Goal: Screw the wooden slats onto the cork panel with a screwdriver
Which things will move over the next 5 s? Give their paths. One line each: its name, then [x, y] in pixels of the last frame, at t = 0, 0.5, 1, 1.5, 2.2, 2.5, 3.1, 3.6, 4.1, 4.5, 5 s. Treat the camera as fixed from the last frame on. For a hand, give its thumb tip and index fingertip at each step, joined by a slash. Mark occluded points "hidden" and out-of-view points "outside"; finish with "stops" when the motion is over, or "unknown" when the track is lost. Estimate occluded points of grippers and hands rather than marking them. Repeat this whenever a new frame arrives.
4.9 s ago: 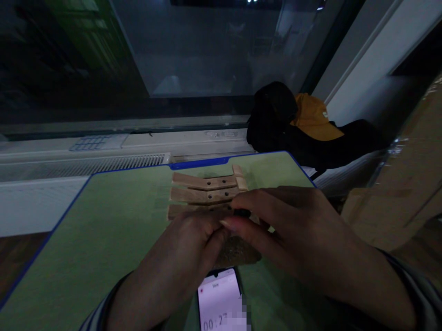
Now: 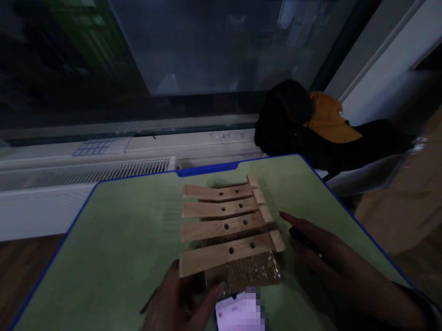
wooden slats on cork panel: [231, 234] [233, 232] [237, 234] [235, 229] [235, 229] [235, 229] [233, 223] [235, 225] [233, 234] stops
black-handled screwdriver: [304, 241] [288, 239] [287, 249] [297, 277] [297, 277] [297, 277] [297, 277] [297, 277] hidden hidden hidden
dark metal screw: [147, 305] [147, 305] [147, 305] [148, 294] [190, 304] [218, 317] [287, 246] [284, 247] [254, 244] [228, 241] [221, 242]
left hand: [213, 284]/[202, 262] [222, 267]/[210, 244] [215, 275]/[208, 258] [149, 294]/[148, 286] [184, 299]/[187, 297] [214, 295]/[219, 293] [224, 266]/[208, 253] [227, 276]/[214, 256] [221, 265]/[211, 244] [225, 273]/[220, 248] [227, 274]/[227, 251]
right hand: [293, 244]/[278, 217] [274, 221]/[267, 209] [281, 222]/[273, 210] [273, 292]/[257, 276] [227, 302]/[209, 279] [234, 309]/[216, 292] [289, 244]/[275, 225] [291, 248]/[285, 238] [258, 233]/[248, 236] [248, 253]/[243, 255] [239, 260]/[234, 259]

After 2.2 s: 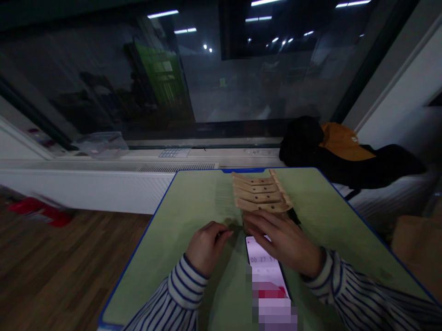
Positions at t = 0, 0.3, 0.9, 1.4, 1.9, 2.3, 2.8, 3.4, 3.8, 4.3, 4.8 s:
wooden slats on cork panel: [261, 199] [261, 199] [259, 204] stops
dark metal screw: [233, 231] [251, 229] [293, 206] [290, 205] [272, 198] [258, 192] [255, 193] [253, 189] [255, 193] [256, 195] hidden
left hand: [229, 231]/[229, 235] [248, 227]/[250, 230] [252, 225]/[241, 218] [253, 233]/[244, 222] [250, 222]/[244, 210] [253, 224]/[251, 210] [254, 223]/[255, 211] [254, 223]/[256, 213] [254, 223]/[256, 211] stops
right hand: [254, 231]/[245, 220] [259, 233]/[248, 226] [296, 211]/[288, 200] [296, 212]/[293, 207] [275, 196]/[269, 197] [269, 197]/[265, 208] [264, 199]/[260, 212] [262, 193]/[257, 208] [265, 196]/[264, 216] [264, 197]/[263, 215] [265, 198]/[261, 211]

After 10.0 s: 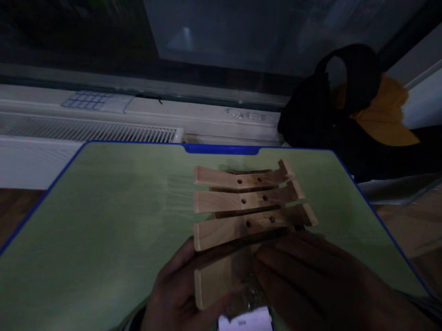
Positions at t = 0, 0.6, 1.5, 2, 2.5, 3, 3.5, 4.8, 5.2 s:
wooden slats on cork panel: [249, 236] [249, 236] [249, 236] [249, 236] [250, 236] [250, 235] [251, 228] [250, 217] [265, 246]
black-handled screwdriver: [326, 286] [326, 286] [326, 286] [326, 286] [326, 286] [326, 286] [326, 286] [294, 238] [384, 224]
left hand: [235, 285]/[241, 251] [234, 282]/[241, 249] [236, 282]/[242, 250] [234, 278]/[242, 253] [234, 277]/[241, 253] [233, 277]/[239, 254] [229, 261]/[233, 252] [221, 247]/[208, 227] [219, 261]/[213, 252]
right hand: [292, 293]/[262, 290] [286, 286]/[260, 273] [293, 289]/[257, 275] [282, 281]/[252, 270] [293, 283]/[256, 263] [316, 309]/[270, 273] unknown

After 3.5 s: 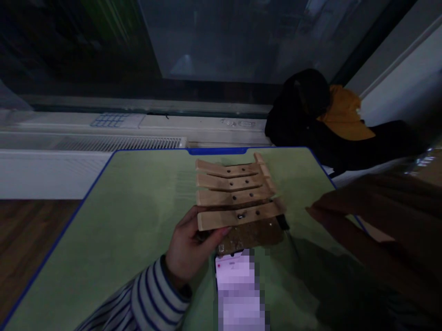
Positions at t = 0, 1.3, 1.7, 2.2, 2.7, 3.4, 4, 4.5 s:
black-handled screwdriver: [286, 230] [278, 216] [320, 188] [288, 189] [280, 192] [274, 196] [267, 200] [265, 202]
left hand: [224, 228]/[226, 220] [219, 221]/[208, 208] [215, 221]/[209, 208] [232, 241]/[211, 203] [226, 239]/[203, 201] [226, 225]/[234, 201] unknown
right hand: [328, 220]/[320, 222] [274, 212]/[276, 206] [325, 193]/[308, 176] [296, 187]/[304, 148] [292, 193]/[294, 161] [286, 196]/[281, 176] [283, 202]/[277, 184] [281, 201]/[274, 183]

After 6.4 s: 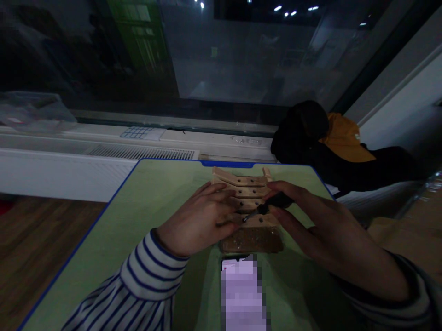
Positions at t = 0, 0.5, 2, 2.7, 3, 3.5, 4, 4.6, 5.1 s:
black-handled screwdriver: [264, 208] [263, 205] [261, 200] stops
left hand: [239, 224]/[244, 219] [253, 216]/[259, 208] [255, 213]/[257, 211] [254, 213]/[258, 211] [255, 213]/[258, 212] [254, 213]/[258, 212] [254, 215]/[257, 216] [254, 213]/[256, 211] [254, 213]/[255, 216]
right hand: [276, 213]/[267, 186] [271, 213]/[263, 184] [263, 208]/[251, 179] [261, 206]/[247, 183] [262, 207]/[245, 183] [261, 208]/[246, 184] [261, 208]/[249, 186] [260, 206]/[252, 187] [260, 206]/[248, 184]

